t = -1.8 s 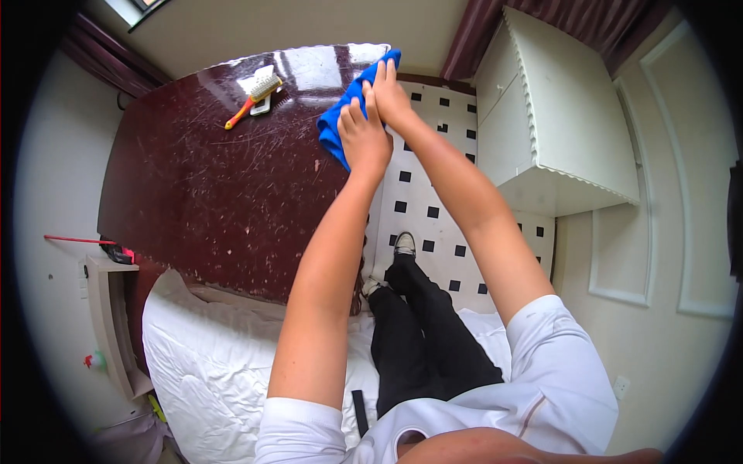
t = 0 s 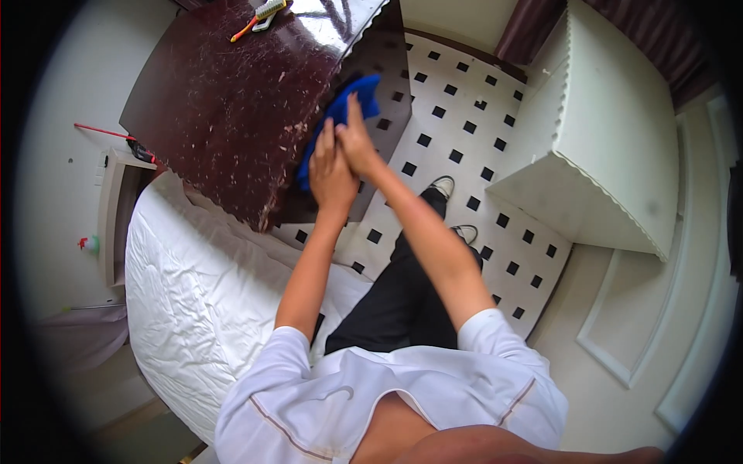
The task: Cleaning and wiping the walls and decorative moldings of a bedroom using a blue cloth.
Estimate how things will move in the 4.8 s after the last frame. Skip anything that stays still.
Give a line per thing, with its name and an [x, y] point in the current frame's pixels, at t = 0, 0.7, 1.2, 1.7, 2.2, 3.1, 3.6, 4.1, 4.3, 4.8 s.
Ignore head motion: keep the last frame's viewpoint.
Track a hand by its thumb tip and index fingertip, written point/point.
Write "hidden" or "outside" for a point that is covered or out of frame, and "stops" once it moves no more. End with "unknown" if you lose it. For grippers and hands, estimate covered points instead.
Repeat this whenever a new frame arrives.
blue cloth: [339, 122] [339, 140] [387, 56] [359, 104] [363, 117] [345, 175] [387, 105] [358, 181] [368, 141] [347, 196]
left hand: [353, 156]/[343, 127] [332, 197]/[333, 171] [387, 111]/[385, 81] [364, 159]/[361, 129] [358, 182]/[354, 159] [352, 223]/[342, 204] [397, 143]/[390, 120] [364, 212]/[361, 197] [370, 168]/[369, 165] [353, 211]/[353, 214]
right hand: [343, 124]/[355, 93] [333, 146]/[352, 113] [385, 59]/[407, 28] [370, 112]/[379, 69] [362, 128]/[380, 87] [346, 188]/[358, 150] [392, 80]/[400, 62] [342, 200]/[357, 168] [364, 136]/[379, 113] [351, 192]/[362, 173]

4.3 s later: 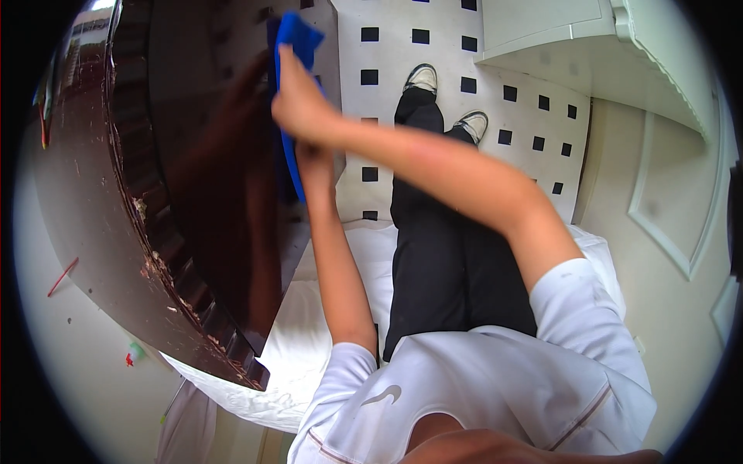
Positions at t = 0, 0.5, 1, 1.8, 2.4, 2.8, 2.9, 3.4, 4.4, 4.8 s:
blue cloth: [291, 93] [311, 175] [279, 42] [297, 47] [336, 54] [323, 166] [341, 198] [300, 255] [290, 215] [348, 170]
left hand: [317, 124]/[314, 116] [329, 188]/[331, 185] [324, 7]/[328, 20] [318, 48]/[315, 46] [343, 77]/[342, 83] [346, 156]/[352, 145] [331, 209]/[337, 198] [289, 268]/[300, 244] [255, 355]/[242, 358] [261, 357]/[246, 357]
right hand: [279, 95]/[281, 47] [313, 173]/[311, 137] outside outside [324, 47]/[322, 30] [353, 162]/[355, 161] [343, 204]/[346, 201] [327, 285]/[298, 239] [303, 222]/[298, 196] [345, 168]/[353, 156]

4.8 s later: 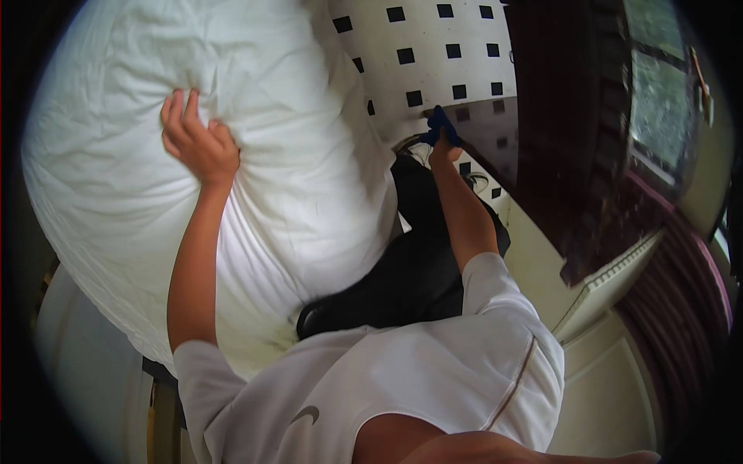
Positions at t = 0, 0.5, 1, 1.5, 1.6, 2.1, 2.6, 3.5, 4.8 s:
blue cloth: [441, 128] [441, 130] [496, 210] [447, 262] [454, 293] [447, 317] [550, 141] [517, 226] [617, 123]
left hand: [213, 115]/[198, 88] [217, 122]/[197, 98] [223, 116]/[206, 92] [231, 100]/[219, 79] [260, 116]/[263, 93] [393, 309]/[459, 307] [538, 116]/[548, 86] [523, 217]/[528, 207] [619, 71]/[651, 61]
right hand: [446, 127]/[454, 131] [439, 133]/[440, 136] [499, 219]/[512, 212] [460, 288]/[462, 268] [457, 307]/[462, 290] [424, 334]/[453, 304] [547, 120]/[560, 130] [496, 224]/[506, 224] [593, 96]/[639, 84]

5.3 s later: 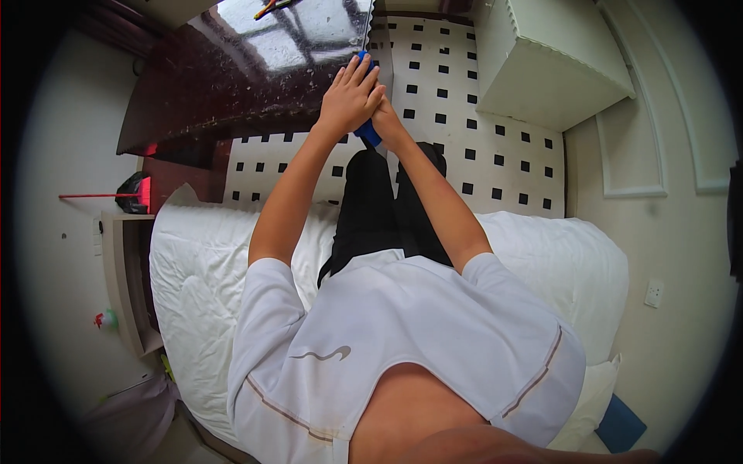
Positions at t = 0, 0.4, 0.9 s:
blue cloth: [367, 102] [356, 35] [383, 8]
left hand: [381, 88]/[376, 66] [382, 24]/[384, 10] outside
right hand: [365, 93]/[366, 74] [377, 16]/[378, 7] outside

